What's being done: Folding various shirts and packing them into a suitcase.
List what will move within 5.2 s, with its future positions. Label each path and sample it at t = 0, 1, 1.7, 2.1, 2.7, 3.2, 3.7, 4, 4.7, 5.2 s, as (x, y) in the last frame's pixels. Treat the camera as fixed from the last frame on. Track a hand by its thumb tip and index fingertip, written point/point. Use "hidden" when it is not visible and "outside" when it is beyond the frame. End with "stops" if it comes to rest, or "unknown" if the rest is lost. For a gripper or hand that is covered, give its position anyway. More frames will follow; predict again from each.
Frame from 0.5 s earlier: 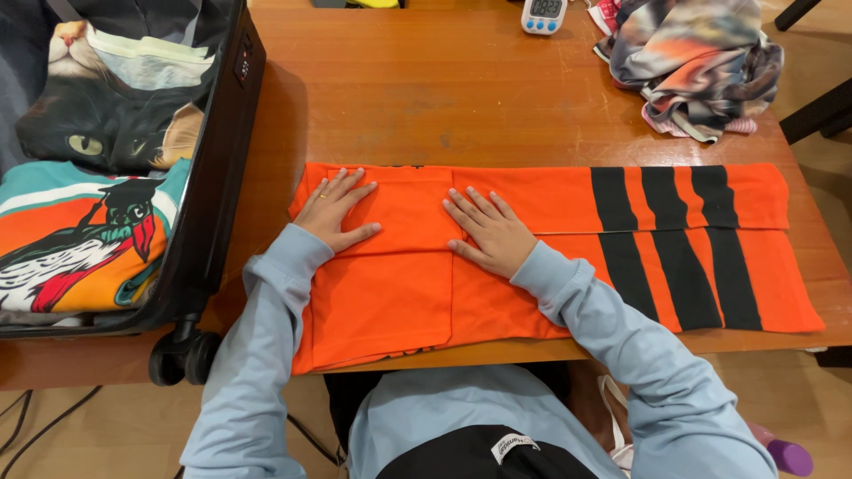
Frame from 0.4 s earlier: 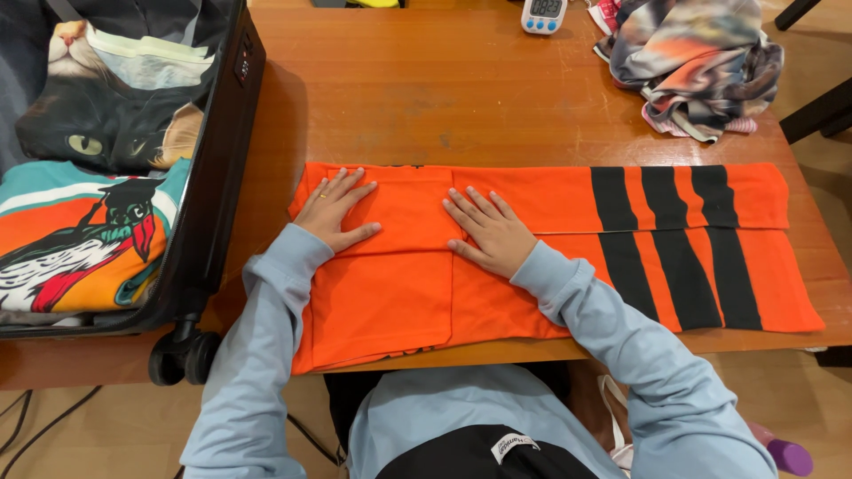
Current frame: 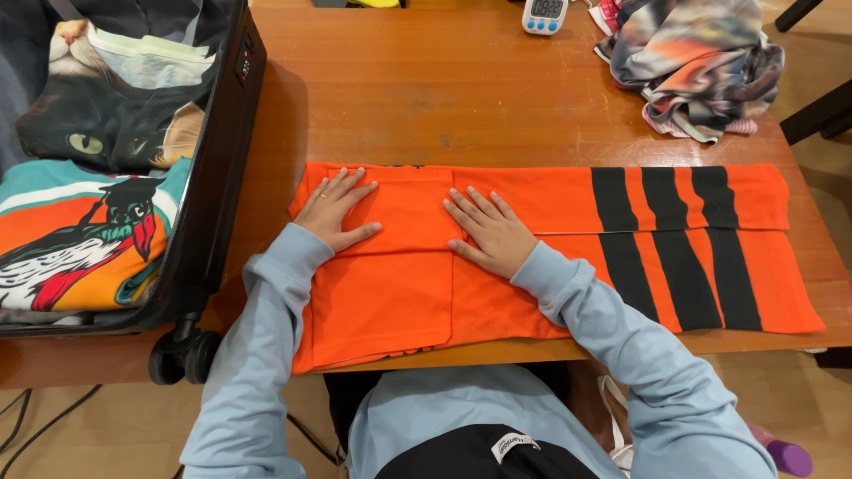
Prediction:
left hand: (378, 228)/(372, 185) (378, 229)/(374, 185) (378, 230)/(374, 186) (378, 230)/(374, 187) (378, 230)/(374, 186) (379, 268)/(367, 224) (386, 351)/(390, 328) (368, 374)/(380, 350) (384, 348)/(369, 299) (380, 310)/(358, 264)
right hand: (451, 245)/(447, 199) (471, 234)/(457, 200) (517, 226)/(502, 184) (569, 197)/(549, 179) (679, 138)/(651, 141) (810, 146)/(804, 138) (697, 279)/(723, 259) (701, 281)/(727, 258) (726, 277)/(772, 259) (728, 274)/(761, 256)

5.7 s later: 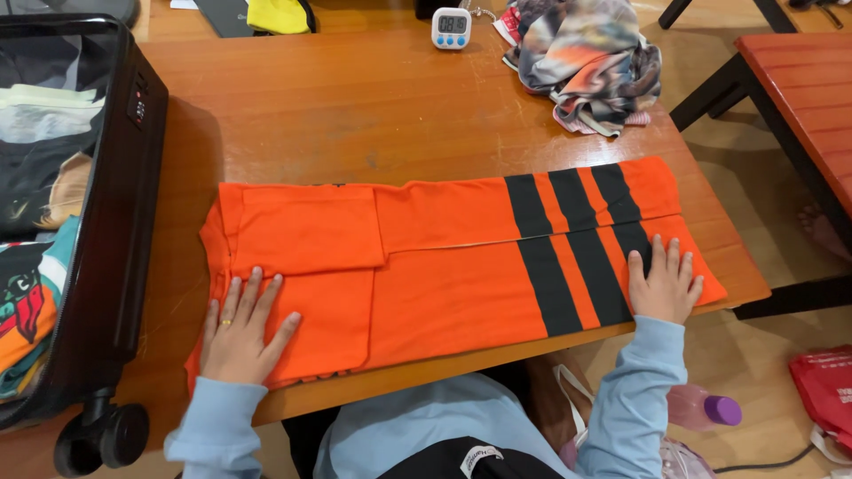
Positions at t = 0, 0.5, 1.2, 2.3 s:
orange shirt with black stripes: (462, 265) (458, 246) stops
left hand: (294, 321)/(274, 275) (289, 306)/(272, 263) (388, 238)/(393, 216) (433, 230)/(429, 191)
right hand: (634, 255)/(660, 236) (638, 239)/(652, 221) (646, 181)/(684, 173) (576, 192)/(575, 173)

